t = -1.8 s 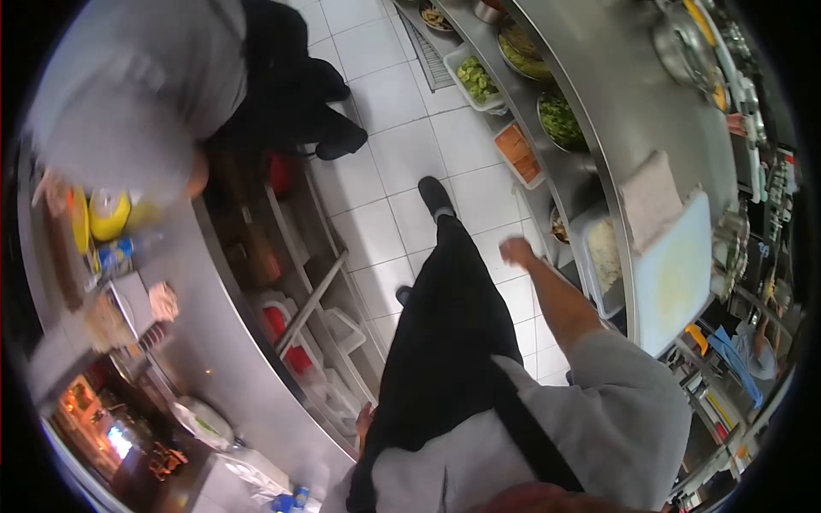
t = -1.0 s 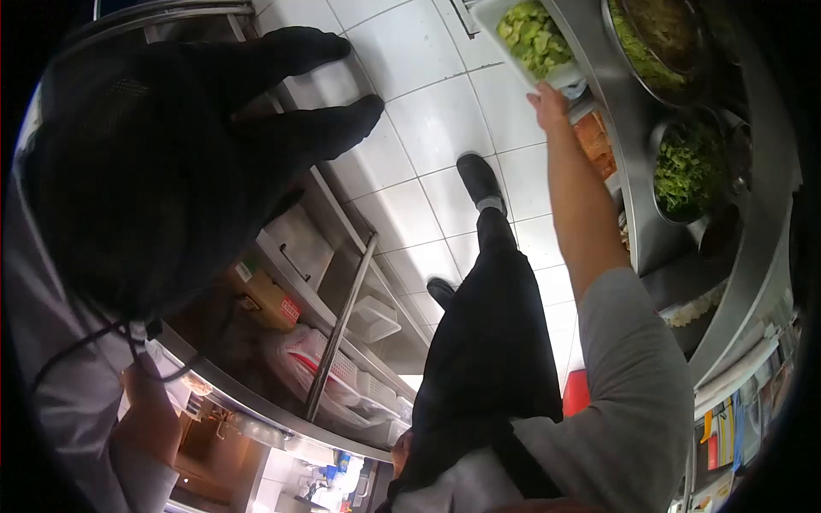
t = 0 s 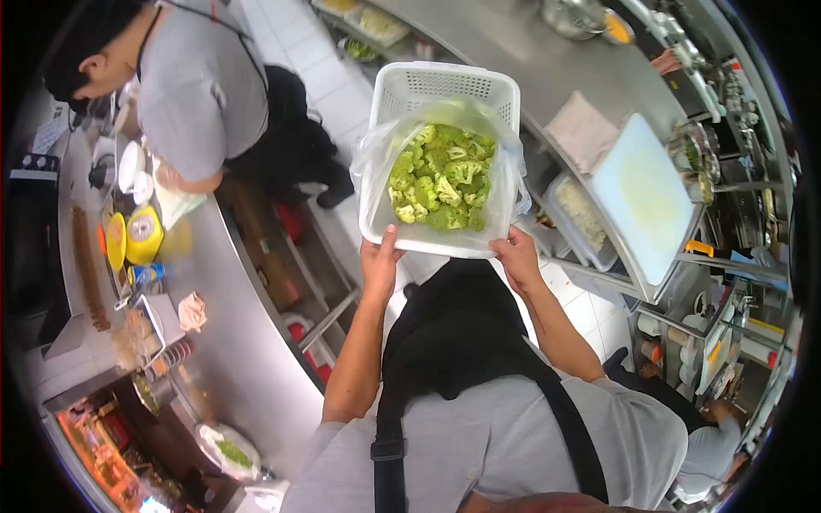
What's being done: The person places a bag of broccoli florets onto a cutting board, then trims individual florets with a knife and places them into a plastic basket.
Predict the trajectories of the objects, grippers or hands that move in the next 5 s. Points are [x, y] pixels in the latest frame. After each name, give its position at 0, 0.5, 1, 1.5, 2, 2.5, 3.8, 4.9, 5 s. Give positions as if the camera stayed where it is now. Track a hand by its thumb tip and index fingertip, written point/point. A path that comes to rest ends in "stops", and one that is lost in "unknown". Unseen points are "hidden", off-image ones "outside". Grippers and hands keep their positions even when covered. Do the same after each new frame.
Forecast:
white perforated plastic basket: [441, 159] [533, 63] [540, 66] stops
clear plastic bag of broccoli florets: [441, 177] [533, 71] [532, 71] [537, 80] [524, 83] [540, 74] [584, 44] [677, 165] [688, 167]
left hand: [390, 226]/[387, 215] [480, 109]/[470, 98] [480, 64]/[478, 41] [517, 61]/[519, 46] [505, 46]/[498, 37] [484, 36]/[465, 15] outside [649, 93]/[652, 100] [663, 91]/[663, 97]
right hand: [492, 242]/[487, 227] [559, 137]/[558, 144] [553, 70]/[555, 57] [558, 76]/[547, 67] [533, 53]/[528, 45] [588, 64]/[597, 63] [671, 48]/[669, 44] [725, 226]/[723, 223] [733, 236]/[731, 232]

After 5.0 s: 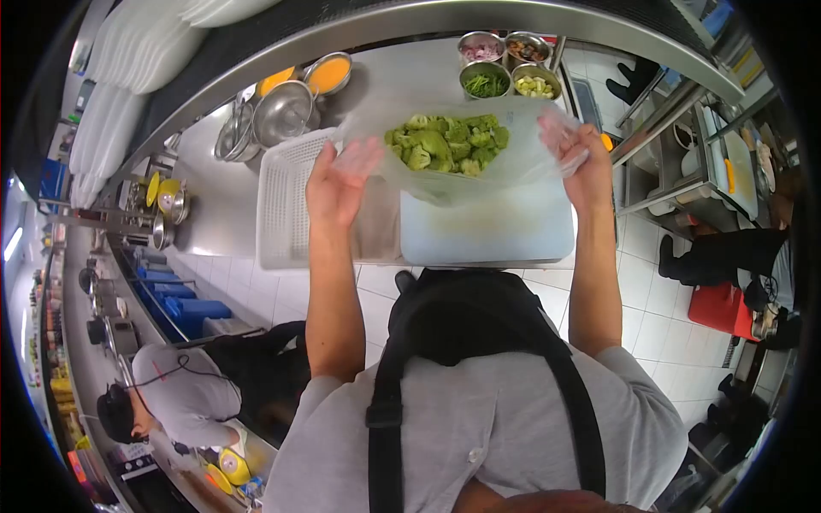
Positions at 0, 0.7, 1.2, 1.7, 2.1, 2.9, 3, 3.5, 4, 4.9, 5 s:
clear plastic bag of broccoli florets: [448, 145] [463, 165] [457, 159] [457, 159] [457, 159] [457, 159] [457, 159] [461, 148] [434, 122] [421, 140] [421, 140]
orange-handled chef's knife: [607, 141] [595, 147] [656, 198] [558, 260] [498, 257] [392, 221] [393, 221] [442, 161] [406, 163] [457, 90] [459, 98]
broccoli floret: hidden hidden hidden [395, 184] [349, 251] [388, 245] [388, 245] [419, 215] [374, 183] hidden hidden
left hand: [330, 147]/[344, 140] [415, 181]/[413, 172] [446, 170]/[445, 154] [383, 188]/[388, 160] [331, 254]/[344, 226] [381, 251]/[374, 228] [377, 248]/[371, 226] [414, 204]/[406, 194] [372, 180]/[367, 173] [472, 202]/[466, 205] [467, 193]/[461, 190]
right hand: [583, 127]/[575, 129] [592, 140]/[597, 138] [702, 191]/[709, 183] [630, 286]/[636, 267] [524, 291]/[525, 287] [467, 262]/[448, 234] [466, 263]/[443, 236] [487, 202]/[489, 185] [449, 194]/[449, 177] [472, 154]/[465, 146] [463, 149]/[461, 152]

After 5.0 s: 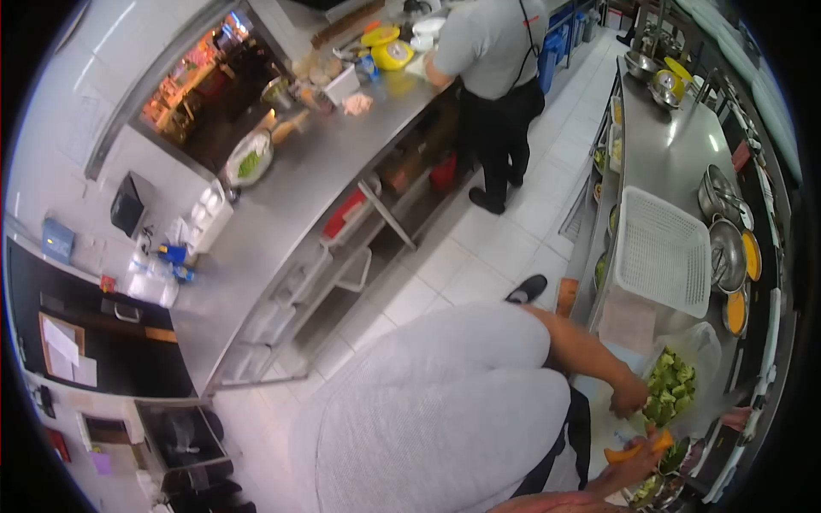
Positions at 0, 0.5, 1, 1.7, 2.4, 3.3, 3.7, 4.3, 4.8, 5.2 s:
orange-handled chef's knife: [680, 435] [660, 429] [657, 416] [650, 405] [663, 396] [660, 405] [668, 404] [672, 431] [666, 437] [667, 438]
broccoli floret: hidden hidden [634, 373] [636, 363] [636, 370] [645, 371] [640, 378] [618, 411] [618, 414] [624, 400]
left hand: [618, 416]/[622, 410] [661, 392]/[664, 393] [648, 371]/[658, 369] [663, 379]/[665, 385] [663, 387]/[664, 392] [667, 383]/[666, 380] [662, 391]/[660, 388] [641, 419]/[640, 420] [641, 418]/[639, 425] [650, 413]/[648, 422]
right hand: [661, 437]/[657, 431] [638, 442]/[636, 437] [638, 430]/[644, 425] [609, 443]/[627, 439] [624, 430]/[640, 427] [626, 441]/[625, 429] [633, 435]/[630, 425] [632, 439]/[637, 441] [635, 444]/[639, 442] [641, 444]/[646, 440]

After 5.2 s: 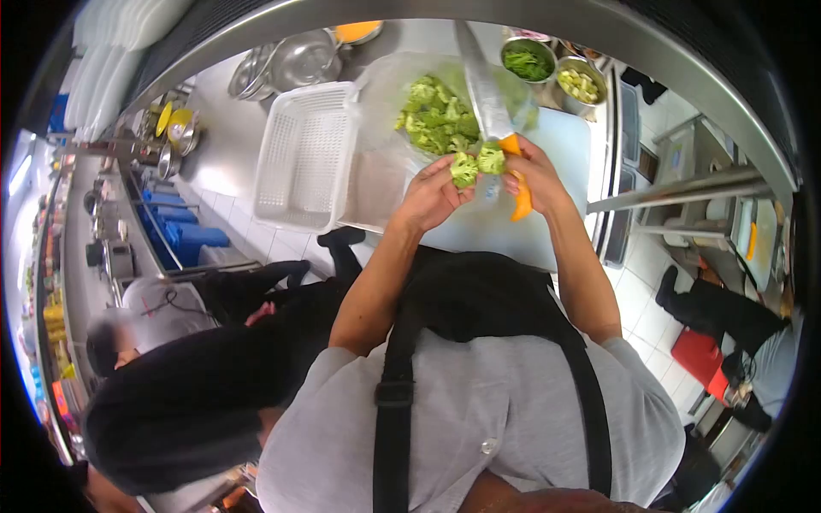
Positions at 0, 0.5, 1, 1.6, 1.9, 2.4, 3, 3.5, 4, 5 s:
orange-handled chef's knife: [491, 113] [518, 117] [534, 156] [479, 120] [473, 127] [477, 122] [474, 115] [484, 119] [482, 134] [468, 150]
broccoli floret: [464, 169] [332, 167] [291, 203] stops
broccoli floret: [490, 159] [395, 178] [303, 203] stops
broccoli floret: hidden hidden hidden hidden hidden hidden [414, 118] [393, 133] [405, 123] [395, 129]
left hand: [457, 162]/[473, 153] [325, 155]/[326, 149] [454, 143]/[444, 148] [408, 129]/[405, 124] [422, 123]/[406, 119] [427, 129]/[420, 115] [433, 135]/[411, 113] [382, 142]/[399, 121] [384, 134]/[404, 117] [403, 132]/[388, 115]
right hand: [500, 158]/[497, 147] [520, 161]/[521, 158] [528, 175]/[527, 173] [495, 131]/[491, 152] [493, 141]/[487, 160] [498, 135]/[494, 156] [498, 136]/[494, 154] [517, 156]/[500, 159] [518, 176]/[506, 163] [523, 202]/[518, 174]

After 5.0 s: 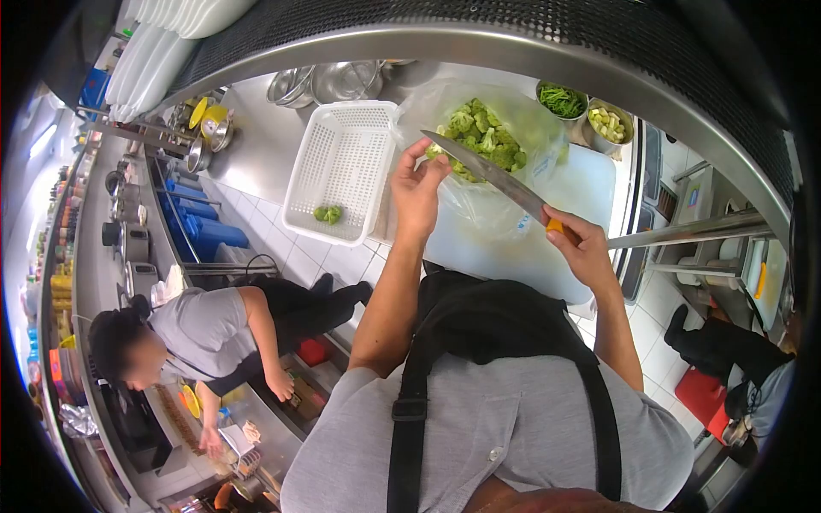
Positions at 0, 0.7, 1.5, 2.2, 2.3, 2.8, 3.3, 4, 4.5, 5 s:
orange-handled chef's knife: [503, 182] [505, 187] [503, 174] [513, 193] [513, 192] [514, 179] [512, 189] [522, 173] [508, 163] [513, 167]
broccoli floret: [437, 155] [441, 154] [454, 155] [433, 147] [434, 147] [456, 159] [440, 158] [338, 196] [346, 201] [346, 201]
left hand: [444, 159]/[431, 141] [458, 170]/[432, 143] [434, 159]/[452, 146] [409, 145]/[429, 140] [410, 144]/[430, 141] [439, 153]/[449, 156] [435, 158]/[443, 154] [336, 192]/[325, 190] [451, 146]/[442, 147] [464, 153]/[448, 133]
right hand: [549, 236]/[548, 208] [550, 236]/[547, 212] [541, 219]/[536, 202] [565, 241]/[560, 216] [566, 240]/[560, 216] [558, 230]/[556, 206] [559, 237]/[556, 214] [561, 223]/[557, 208] [548, 218]/[543, 200] [550, 219]/[545, 204]

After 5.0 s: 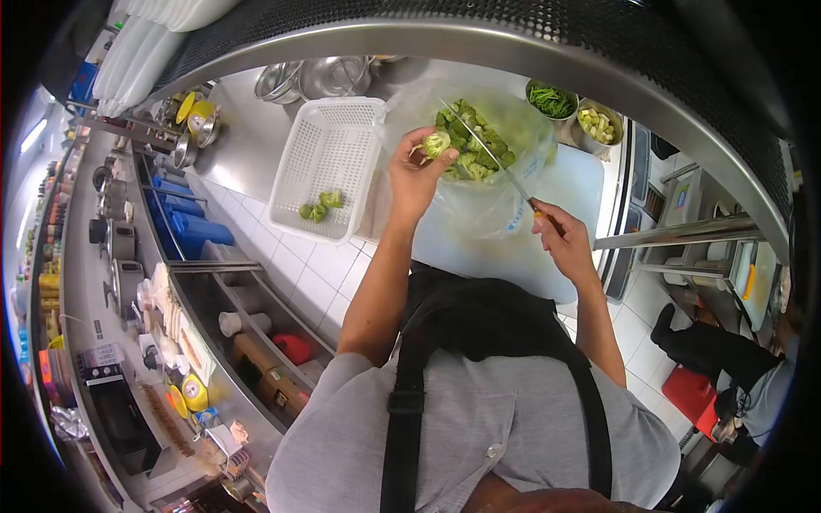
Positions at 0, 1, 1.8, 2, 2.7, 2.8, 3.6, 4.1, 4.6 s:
orange-handled chef's knife: [500, 167] [492, 180] [502, 184] [502, 179] [495, 184] [492, 180] [497, 185] [499, 165] [514, 180]
broccoli floret: [436, 144] [428, 144] [435, 144] [435, 147] [428, 147] [431, 146] [434, 147] [363, 164] [339, 186]
left hand: [452, 152]/[435, 131] [436, 148]/[422, 134] [448, 155]/[430, 135] [441, 148]/[426, 138] [438, 151]/[425, 139] [441, 154]/[428, 140] [444, 158]/[430, 143] [377, 175]/[362, 168] [448, 147]/[443, 135]
right hand: [538, 219]/[533, 204] [539, 235]/[538, 211] [540, 234]/[538, 214] [542, 233]/[540, 212] [538, 236]/[537, 211] [536, 234]/[535, 210] [540, 235]/[540, 213] [534, 215]/[533, 200] [542, 209]/[533, 214]

